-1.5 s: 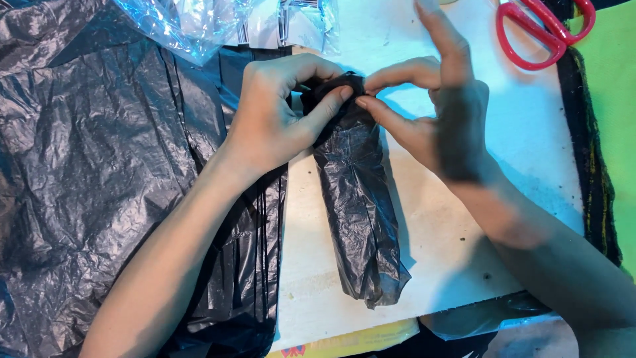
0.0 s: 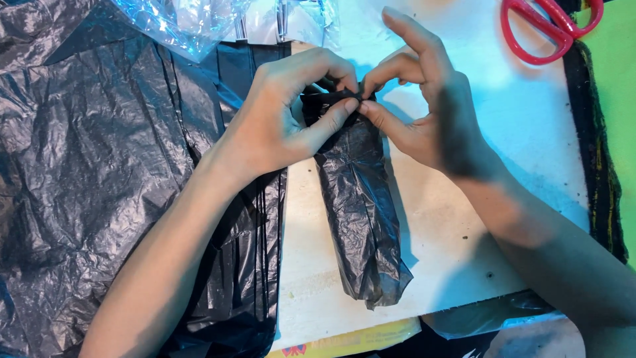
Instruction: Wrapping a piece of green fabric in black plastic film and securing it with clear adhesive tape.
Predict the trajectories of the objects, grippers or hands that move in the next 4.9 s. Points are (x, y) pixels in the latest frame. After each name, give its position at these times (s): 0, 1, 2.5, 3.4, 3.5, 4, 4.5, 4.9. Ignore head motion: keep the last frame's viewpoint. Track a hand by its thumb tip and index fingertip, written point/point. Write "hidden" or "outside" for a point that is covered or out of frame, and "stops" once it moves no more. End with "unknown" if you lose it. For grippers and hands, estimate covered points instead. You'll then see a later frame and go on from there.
black plastic-wrapped package: (358, 197) (363, 188) (394, 192) (377, 125) (379, 128) (362, 143) (333, 165) (332, 171)
left hand: (354, 102)/(356, 93) (363, 117)/(360, 91) (339, 159)/(347, 121) (360, 110)/(358, 46) (359, 115)/(348, 34) (344, 78)/(355, 27) (351, 111)/(365, 58) (340, 112)/(353, 55)
right hand: (358, 104)/(390, 17) (378, 84)/(417, 10) (340, 204)/(381, 62) (383, 120)/(439, 20) (381, 121)/(441, 24) (404, 120)/(444, 42) (355, 120)/(460, 34) (370, 106)/(447, 20)

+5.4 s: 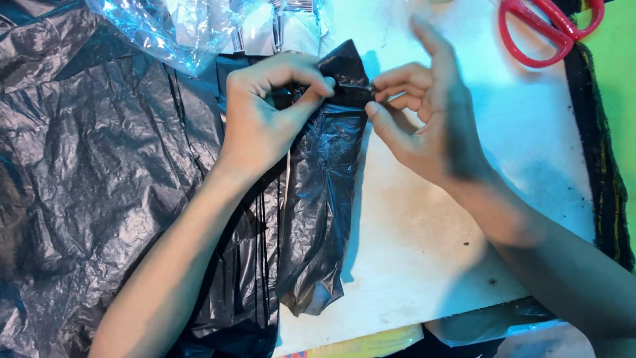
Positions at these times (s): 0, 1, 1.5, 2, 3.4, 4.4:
black plastic-wrapped package: (323, 181) (324, 162) (312, 117) (303, 95) (309, 94) (364, 197)
left hand: (327, 81)/(328, 81) (312, 70)/(310, 43) (248, 27)/(234, 7) (210, 20)/outside (223, 18)/outside (351, 103)/(357, 85)
right hand: (369, 105)/(416, 21) (349, 142)/(420, 35) (331, 218)/(389, 82) (352, 193)/(396, 87) (359, 177)/(391, 103) (399, 111)/(409, 48)

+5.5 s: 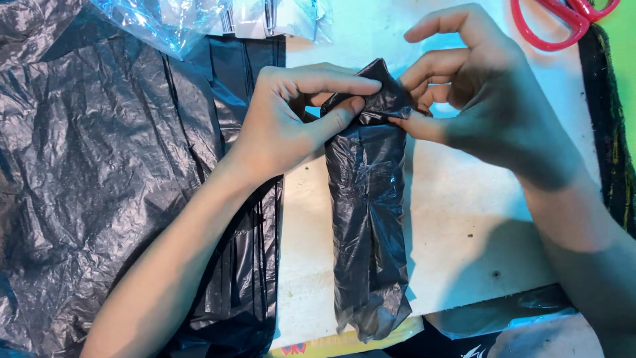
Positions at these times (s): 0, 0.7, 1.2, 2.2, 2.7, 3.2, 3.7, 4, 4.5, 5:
black plastic-wrapped package: (369, 199) (363, 201) (371, 194) (378, 186) (370, 169) (364, 165) (370, 159) (374, 164) (376, 167) (377, 169)
piece of clear adhesive tape: hidden hidden hidden (441, 46) (435, 48) (454, 45) (384, 103) (383, 104) (376, 118) (381, 118)
left hand: (358, 102)/(375, 85) (358, 111)/(365, 95) (352, 100)/(358, 56) (348, 109)/(339, 107) (366, 113)/(361, 70) (360, 104)/(336, 79) (364, 100)/(351, 87) (359, 107)/(359, 87) (341, 112)/(364, 90) (362, 111)/(364, 94)
right hand: (395, 124)/(407, 47) (402, 121)/(408, 48) (401, 90)/(413, 63) (421, 74)/(415, 91) (401, 82)/(457, 52) (474, 53)/(498, 32) (401, 96)/(411, 86) (399, 90)/(404, 101) (374, 109)/(384, 117) (381, 99)/(388, 129)

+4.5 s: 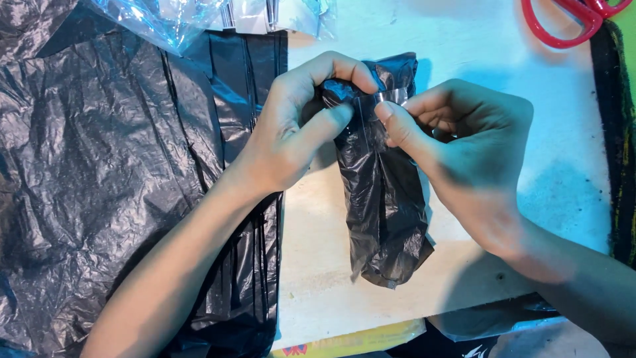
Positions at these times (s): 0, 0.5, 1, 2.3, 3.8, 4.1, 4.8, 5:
black plastic-wrapped package: (382, 169) (382, 171) (376, 165) (377, 126) (312, 101) (323, 122) (333, 103) (311, 86)
piece of clear adhesive tape: (382, 117) (387, 118) (378, 108) (383, 88) hidden hidden hidden hidden
left hand: (345, 112)/(370, 89) (367, 111)/(370, 93) (355, 87)/(362, 86) (295, 69)/(343, 23) (130, 106)/outside (193, 26)/(335, 13) (332, 97)/(371, 26) (276, 52)/outside
right hand: (380, 109)/(390, 117) (387, 98)/(394, 129) (381, 110)/(406, 76) (366, 144)/(369, 63) (332, 205)/(353, 186) (336, 218)/(357, 203) (341, 195)/(357, 191) (340, 194)/(346, 190)

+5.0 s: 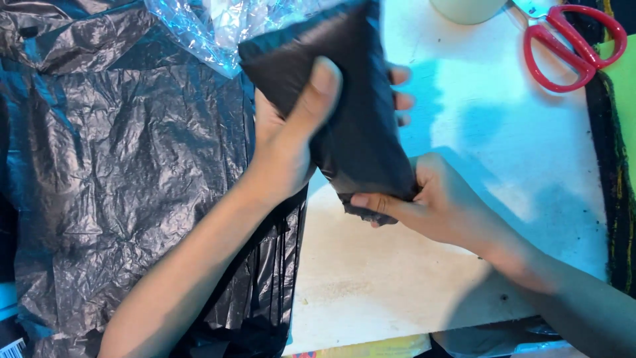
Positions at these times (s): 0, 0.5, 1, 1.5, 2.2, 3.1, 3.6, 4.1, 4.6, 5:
black plastic-wrapped package: (343, 109) (339, 50) (405, 132) (406, 161) (398, 182) (397, 169) (395, 179) (387, 193) (398, 174) (392, 171)
piece of clear adhesive tape: hidden hidden (415, 214) (433, 224) (408, 248) (395, 229) (395, 238) (391, 257) (399, 231) (396, 231)
left hand: (330, 82)/(365, 43) (334, 79)/(315, 32) (353, 100)/(325, 21) (342, 98)/(365, 109) (372, 117)/(372, 88) (390, 132)/(388, 74) (388, 140)/(404, 107) (388, 130)/(397, 83) (385, 128)/(401, 106) (386, 130)/(397, 96)
right hand: (357, 205)/(362, 203) (501, 47)/(459, 69) (428, 131)/(412, 116) (424, 153)/(396, 137) (413, 127)/(425, 140) (414, 112)/(410, 106) (409, 118)/(402, 98) (406, 125)/(412, 109) (420, 101)/(451, 84) (423, 103)/(423, 105)

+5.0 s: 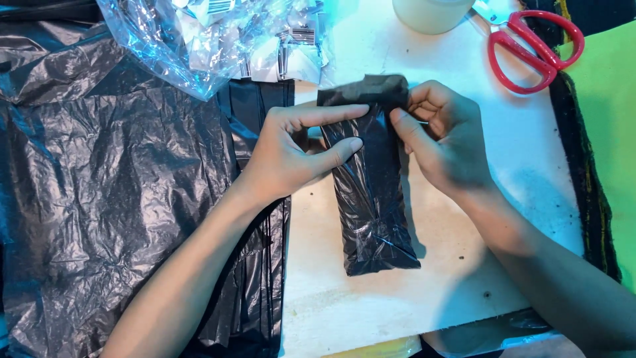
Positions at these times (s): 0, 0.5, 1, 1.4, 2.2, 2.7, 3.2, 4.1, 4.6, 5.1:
black plastic-wrapped package: (369, 179) (369, 184) (366, 191) (372, 188) (373, 189) (378, 188) (379, 212) (365, 237) (371, 223) (371, 224)
piece of clear adhesive tape: (376, 237) (376, 243) (376, 245) (382, 245) (379, 244) (379, 250) (378, 272) (373, 292) (376, 283) (372, 282)
left hand: (358, 142)/(367, 108) (353, 144)/(373, 118) (351, 140)/(365, 92) (358, 142)/(368, 130) (348, 130)/(355, 93) (339, 128)/(350, 125) (349, 144)/(357, 102) (360, 174)/(354, 172) (359, 162)/(353, 140) (355, 163)/(356, 141)
right hand: (394, 112)/(395, 113) (388, 116)/(397, 106) (379, 132)/(372, 116) (387, 118)/(395, 99) (394, 118)/(395, 114) (377, 130)/(375, 106) (377, 152)/(395, 167) (364, 185)/(360, 147) (377, 157)/(373, 135) (375, 155)/(378, 138)

